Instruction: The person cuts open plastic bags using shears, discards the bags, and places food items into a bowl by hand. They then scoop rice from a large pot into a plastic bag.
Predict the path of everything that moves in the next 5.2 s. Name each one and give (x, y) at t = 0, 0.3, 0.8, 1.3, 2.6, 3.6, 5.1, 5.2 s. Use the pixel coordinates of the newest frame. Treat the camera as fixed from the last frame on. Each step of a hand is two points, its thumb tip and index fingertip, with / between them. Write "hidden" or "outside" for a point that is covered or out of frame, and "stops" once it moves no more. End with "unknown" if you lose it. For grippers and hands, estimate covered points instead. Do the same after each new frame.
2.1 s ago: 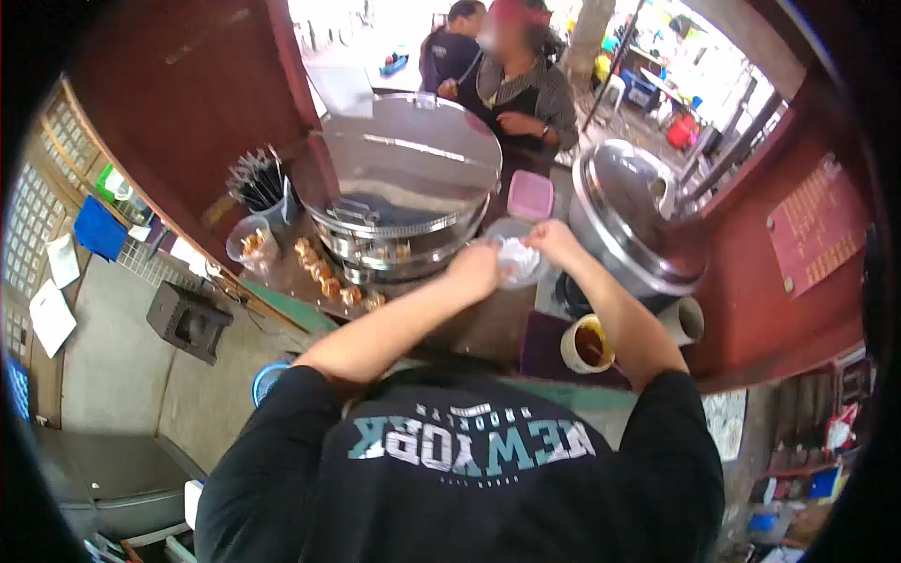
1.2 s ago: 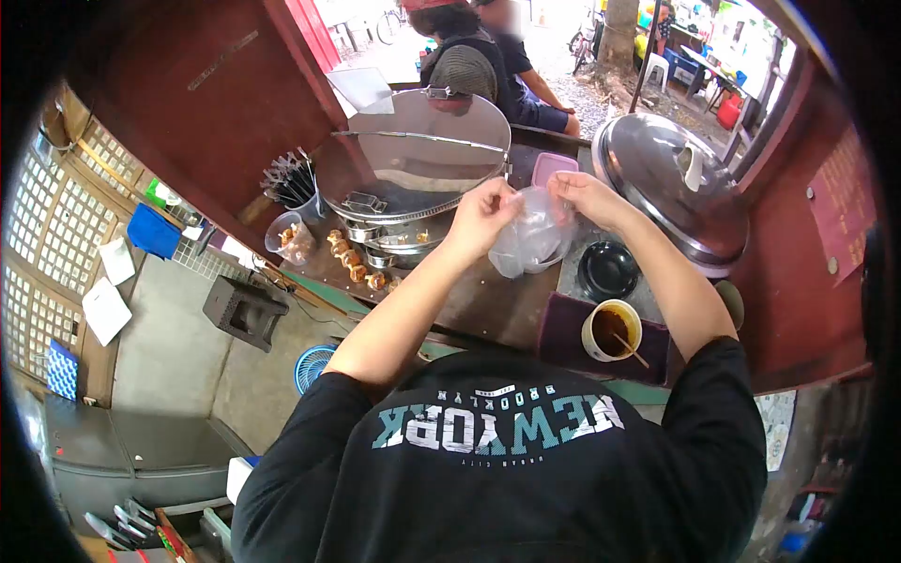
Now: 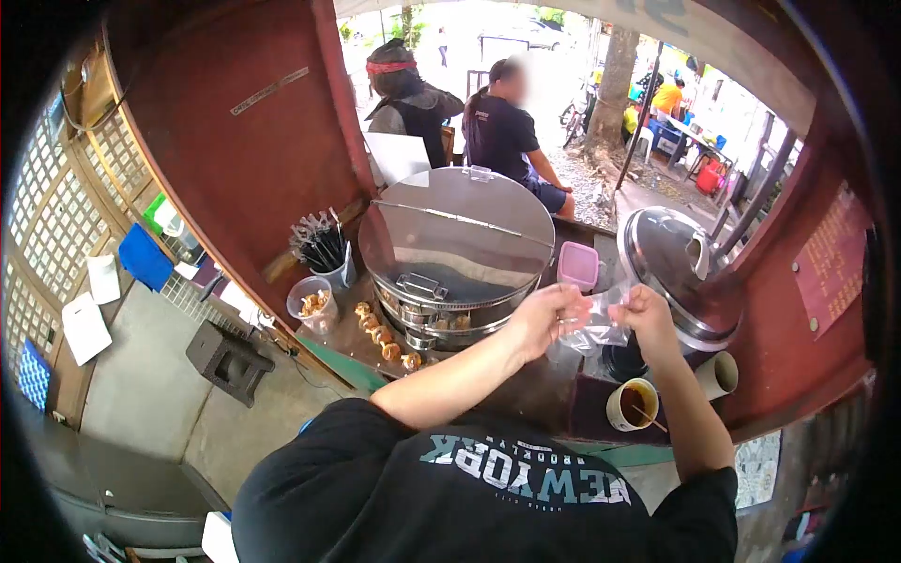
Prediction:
clear plastic bag: (597, 321) (598, 339) (521, 407) (547, 390) (567, 382) (567, 393) (565, 376) (560, 379)
left hand: (577, 286)/(585, 296) (599, 347)/(596, 324) (500, 418)/(517, 403) (545, 422)/(531, 405) (550, 382)/(557, 376) (543, 388)/(545, 376) (528, 377)/(544, 347) (527, 377)/(542, 348)
right hand: (612, 313)/(622, 306) (593, 327)/(602, 328) (520, 393)/(521, 387) (536, 401)/(543, 399) (580, 405)/(580, 393) (580, 397)/(573, 396) (592, 397)/(597, 390) (588, 399)/(596, 389)

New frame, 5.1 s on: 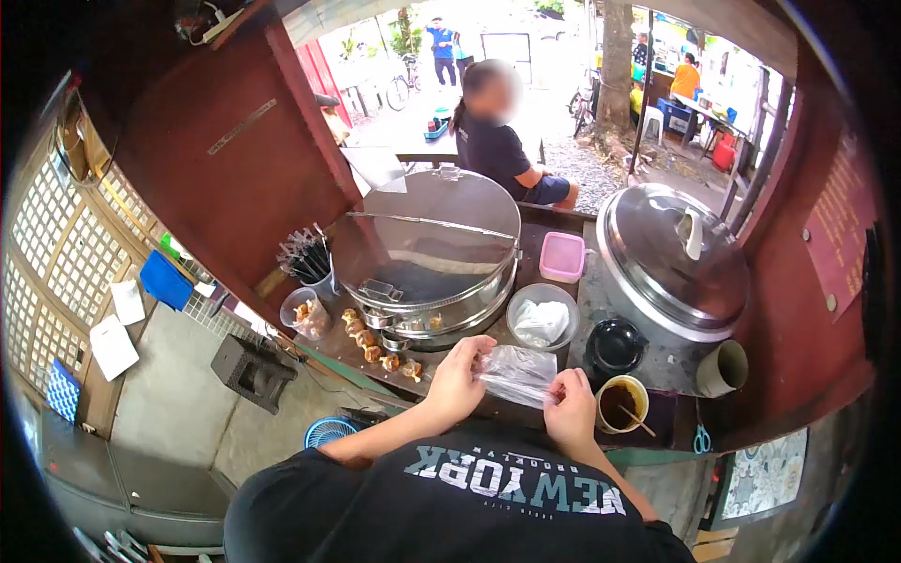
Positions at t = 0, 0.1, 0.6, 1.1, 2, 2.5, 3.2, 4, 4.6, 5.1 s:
clear plastic bag: (517, 376) (512, 379) (527, 384) (535, 397) (521, 411) (501, 418) (501, 421) (502, 403) (505, 424) (523, 412)
left hand: (475, 376)/(489, 345) (475, 376)/(489, 346) (493, 384)/(499, 360) (496, 397)/(513, 376) (495, 418)/(501, 414) (487, 381)/(499, 365) (510, 416)/(520, 412) (514, 398)/(532, 393) (523, 408)/(538, 417) (532, 397)/(552, 401)
right hand: (553, 398)/(557, 391) (549, 400)/(556, 389) (557, 401)/(561, 400) (579, 410)/(582, 403) (552, 412)/(546, 403) (524, 428)/(529, 419) (490, 425)/(509, 401) (488, 423)/(510, 407) (529, 406)/(521, 400) (528, 436)/(528, 425)

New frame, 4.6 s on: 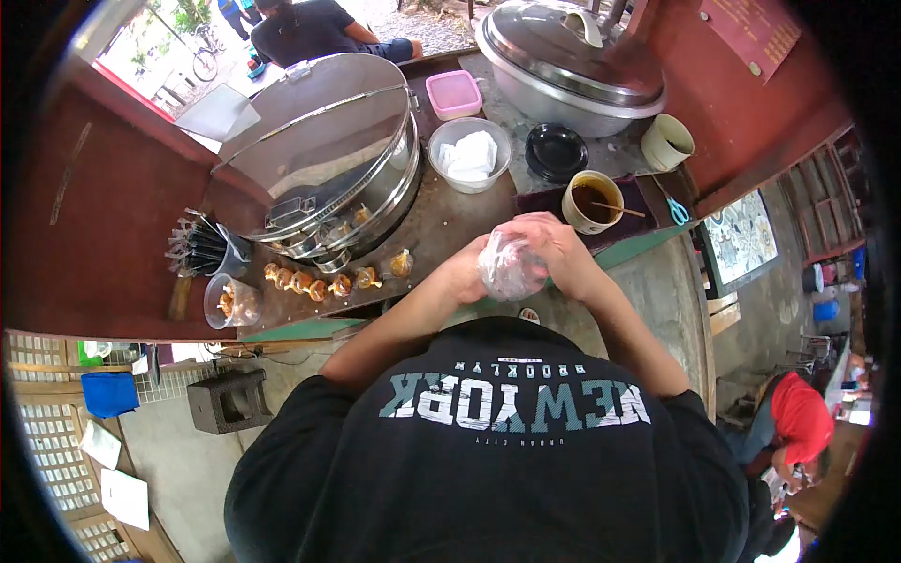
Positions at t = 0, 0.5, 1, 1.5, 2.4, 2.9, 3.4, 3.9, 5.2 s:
clear plastic bag: (510, 266) (517, 245) (530, 227) (552, 230) stops
small sauce spoon: (617, 208) (617, 208) (617, 208) (612, 195) (613, 212) (611, 215) (602, 214) (597, 211) (593, 209)
left hand: (517, 239)/(536, 241) (517, 225)/(537, 219) (515, 213)/(532, 197) (543, 220)/(550, 203) (547, 221)/(554, 207) (552, 228)/(557, 206) (551, 226)/(556, 206) (543, 218)/(558, 206) (541, 221)/(554, 205)
right hand: (529, 229)/(510, 232) (538, 266)/(532, 255) (631, 230)/(635, 229) (632, 198)/(630, 195) (645, 206)/(638, 209) (649, 201)/(638, 208) (647, 198)/(635, 203) (649, 197)/(638, 200) (636, 198)/(629, 194)

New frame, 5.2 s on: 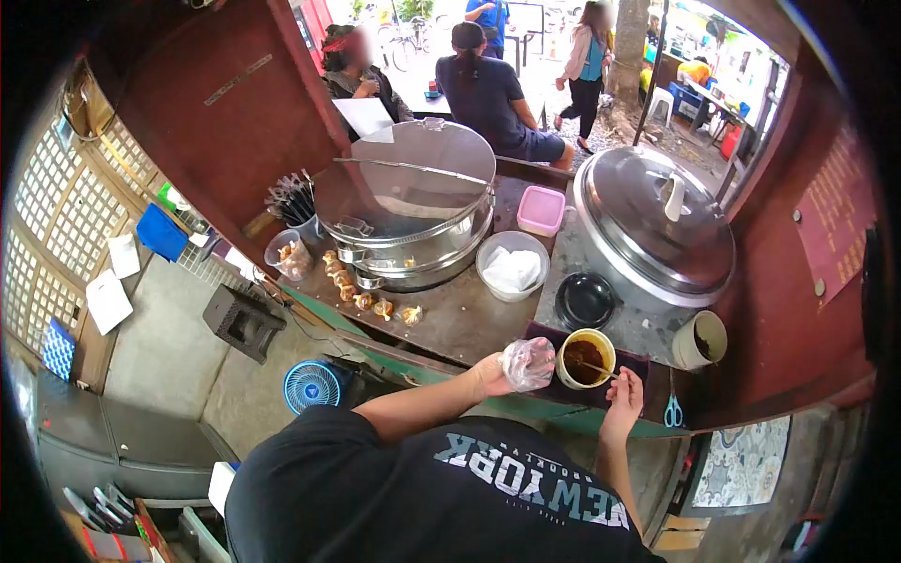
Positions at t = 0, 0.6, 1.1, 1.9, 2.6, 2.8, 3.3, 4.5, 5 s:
clear plastic bag: (528, 363) (528, 364) (506, 355) (420, 327) (462, 315) (468, 312) (472, 290) (385, 306) (327, 301)
left hand: (524, 348)/(545, 342) (525, 343)/(543, 341) (507, 332)/(525, 333) (411, 312)/(437, 312) (443, 319)/(448, 315) (444, 309)/(456, 307) (443, 294)/(458, 282) (365, 318)/(373, 289) (313, 314)/(319, 286)
right hand: (624, 376)/(623, 369) (634, 380)/(632, 372) (561, 383)/(566, 363) (439, 318)/(427, 311) (472, 327)/(476, 320) (483, 334)/(484, 314) (490, 313)/(496, 291) (678, 195)/(693, 189) (680, 197)/(688, 198)

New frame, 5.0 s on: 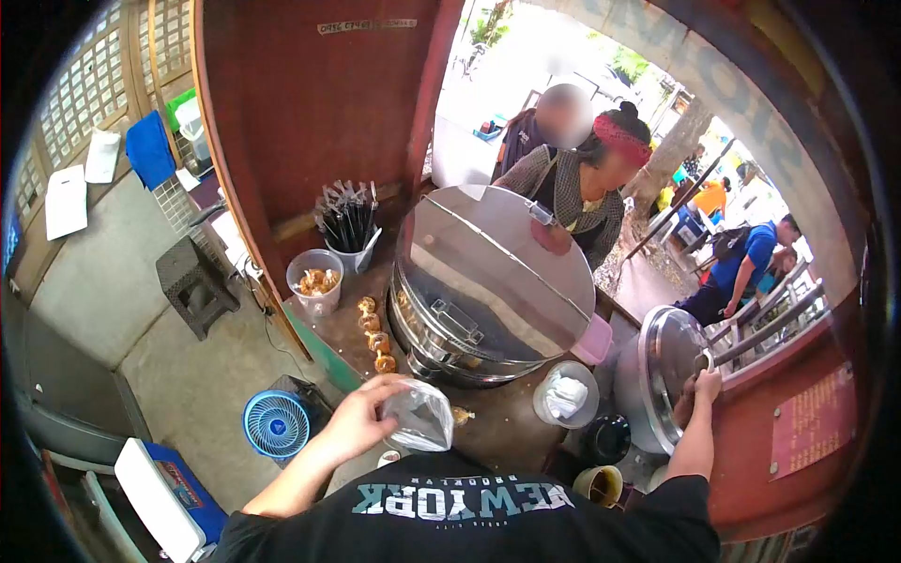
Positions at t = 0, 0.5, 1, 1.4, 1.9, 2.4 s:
clear plastic bag: (418, 415) (405, 399) (414, 430) (443, 436) (580, 420) (690, 379)
steel pot lid with white handle: (679, 374) (644, 308) (509, 256) (505, 259) (517, 267) (517, 267)
left hand: (392, 424)/(408, 390) (375, 406)/(395, 374) (385, 436)/(406, 400) (415, 443)/(436, 410) (553, 416)/(578, 389) (682, 368)/(695, 359)
right hand: (704, 371)/(707, 372) (677, 294)/(683, 290) (539, 233)/(547, 221) (522, 239)/(535, 227) (598, 420)/(604, 414) (720, 396)/(719, 394)

